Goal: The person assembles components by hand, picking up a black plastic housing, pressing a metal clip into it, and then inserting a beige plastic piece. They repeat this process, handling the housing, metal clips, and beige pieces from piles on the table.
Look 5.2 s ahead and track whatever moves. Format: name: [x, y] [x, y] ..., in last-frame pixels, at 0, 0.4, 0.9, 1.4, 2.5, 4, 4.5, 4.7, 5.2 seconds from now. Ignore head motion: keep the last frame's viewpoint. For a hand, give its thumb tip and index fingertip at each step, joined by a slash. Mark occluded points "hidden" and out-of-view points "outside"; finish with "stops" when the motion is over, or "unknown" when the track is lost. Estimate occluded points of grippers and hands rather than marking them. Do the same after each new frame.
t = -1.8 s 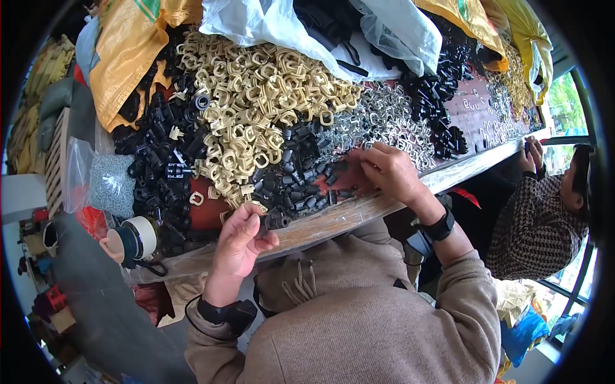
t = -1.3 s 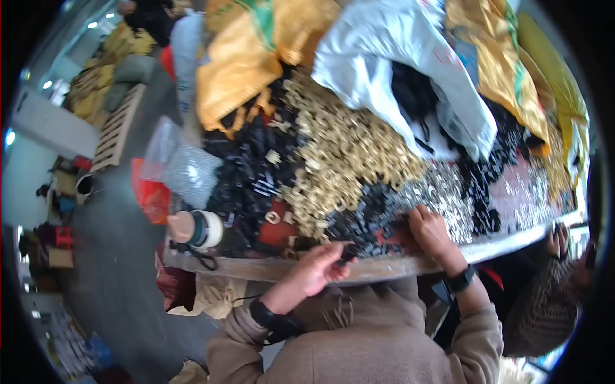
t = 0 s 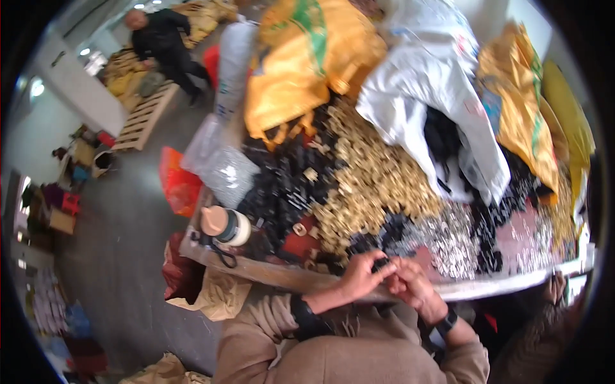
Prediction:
black plastic housing: [381, 264] [390, 260] [396, 265] [383, 278] [392, 272] [395, 255] [394, 257] [390, 254] [402, 262]
U-shaped metal clip: hidden hidden hidden hidden [435, 255] hidden [402, 263] [402, 261] [402, 272]
left hand: [393, 265]/[388, 263] [385, 259]/[395, 257] [387, 270]/[396, 267] [385, 283]/[391, 277] [383, 276]/[391, 273] [388, 263]/[393, 257] [386, 264]/[393, 256] [383, 260]/[389, 254] [393, 266]/[399, 264]
right hand: [396, 265]/[393, 267] [403, 265]/[401, 266] [396, 283]/[401, 277] [391, 290]/[397, 286] [444, 245]/[437, 246] [411, 260]/[409, 258] [407, 265]/[405, 271] [408, 262]/[406, 269] [410, 273]/[414, 270]

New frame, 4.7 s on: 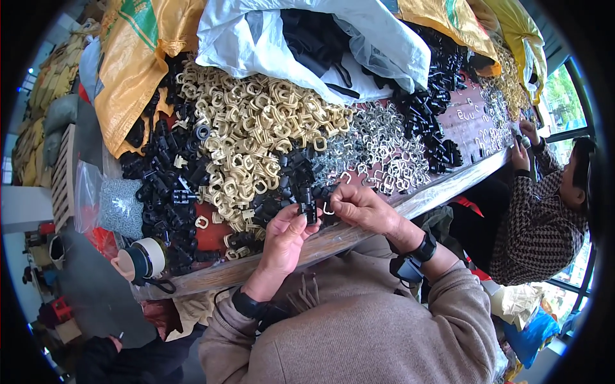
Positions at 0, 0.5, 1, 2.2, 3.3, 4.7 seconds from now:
black plastic housing: [308, 206] [328, 210] [331, 214] [266, 213] [290, 213] [296, 214]
U-shaped metal clip: [328, 207] [331, 223] [334, 227] [274, 224] hidden hidden
beige plastic piece: hidden hidden hidden [277, 180] [304, 208] [296, 225]
left hand: [301, 218]/[308, 206] [317, 220]/[326, 211] [322, 225]/[331, 216] [265, 229]/[271, 219] [288, 220]/[291, 205] [288, 225]/[296, 223]
right hand: [335, 206]/[338, 213] [341, 222]/[346, 216] [347, 231]/[347, 223] [294, 192]/[289, 183] [309, 202]/[307, 204] [338, 217]/[331, 211]

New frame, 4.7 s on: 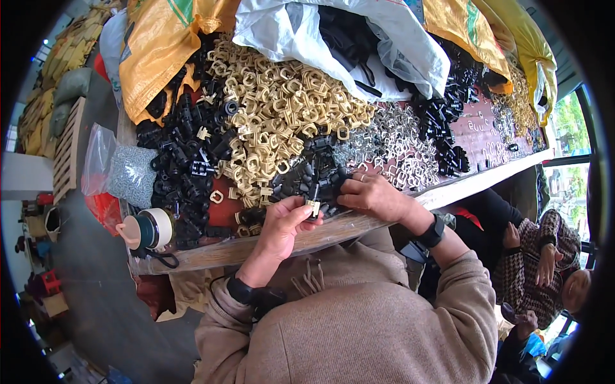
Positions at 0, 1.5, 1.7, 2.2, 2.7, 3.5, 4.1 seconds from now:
black plastic housing: [314, 196] [322, 191] [320, 193] [330, 214] [317, 208] [318, 214] [318, 214]
beige plastic piece: [312, 207] [321, 202] [321, 203] [320, 207] [319, 212] [318, 219] [320, 218]
small black plastic button: hidden [332, 202] [330, 199] [335, 219] hidden hidden hidden
black handle shell with strap: hidden hidden hidden hidden hidden [358, 82] [345, 211]
left hand: [305, 206]/[312, 206] [321, 208]/[321, 198] [320, 207]/[321, 198] [329, 216]/[336, 210] [315, 211]/[323, 209] [316, 218]/[320, 204] [318, 215]/[321, 205]
right hand: [351, 205]/[346, 198] [334, 208]/[333, 203] [333, 209]/[332, 198] [337, 231]/[338, 205] [371, 157]/[371, 142] [361, 93]/[368, 78] [348, 225]/[342, 198]

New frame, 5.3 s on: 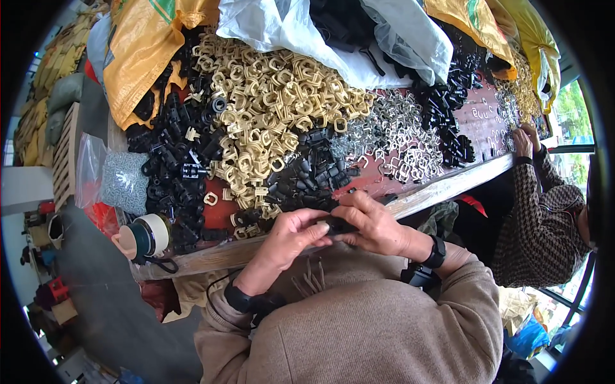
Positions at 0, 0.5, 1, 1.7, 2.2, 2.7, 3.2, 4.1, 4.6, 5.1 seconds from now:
left hand: [326, 226]/[331, 216] [320, 214]/[320, 196] [330, 245]/[330, 202] [368, 257]/[366, 199] [232, 188]/[218, 170] [238, 187]/[226, 178] [223, 176]/[211, 159] [234, 183]/[228, 171] [238, 188]/[228, 171] [239, 188]/[226, 172]
right hand: [342, 238]/[337, 210] [340, 243]/[328, 205] [344, 282]/[314, 238] [384, 266]/[378, 241] [446, 197]/[453, 194] [420, 149]/[425, 141] [431, 153]/[433, 152] [410, 164]/[413, 151] [444, 162]/[486, 139] unknown

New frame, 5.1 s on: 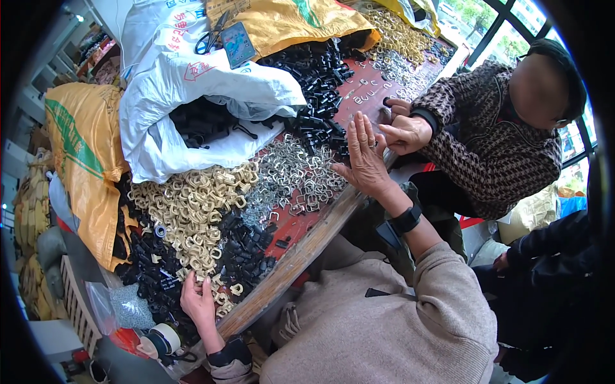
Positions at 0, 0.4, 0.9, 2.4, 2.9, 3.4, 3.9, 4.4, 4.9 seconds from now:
black plastic housing: hidden hidden hidden hidden hidden hidden hidden [235, 290] [242, 279]
left hand: [207, 281]/[193, 273] [207, 281]/[193, 274] [208, 282]/[194, 273] [209, 282]/[194, 273] [209, 280]/[194, 271] [197, 282]/[182, 272] [173, 266]/[164, 259] [229, 295]/[238, 277] [256, 278]/[257, 267]

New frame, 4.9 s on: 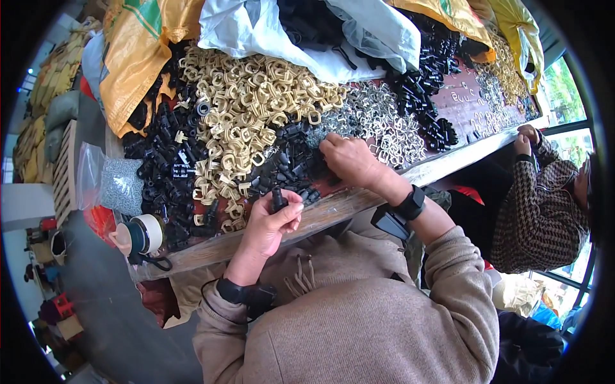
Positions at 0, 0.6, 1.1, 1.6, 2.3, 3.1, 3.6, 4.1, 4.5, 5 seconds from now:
black plastic housing: [279, 201] [288, 204] [274, 199] [304, 190] [297, 200] [289, 187] [285, 190] [282, 190] [285, 187] [288, 186]
left hand: [298, 206]/[300, 195] [304, 196]/[301, 191] [296, 192]/[288, 194] [302, 190]/[308, 179] [315, 202]/[314, 193] [309, 183]/[304, 187] [306, 187]/[300, 191] [303, 187]/[297, 191] [305, 185]/[300, 190] [309, 183]/[303, 189]
right hand: [331, 155]/[333, 153] [304, 191]/[306, 196] [301, 192]/[302, 199] [324, 187]/[321, 190] [323, 193]/[320, 198] [321, 191]/[325, 189] [315, 195]/[312, 203] [313, 198]/[312, 199] [314, 190]/[313, 199] [319, 191]/[318, 193]

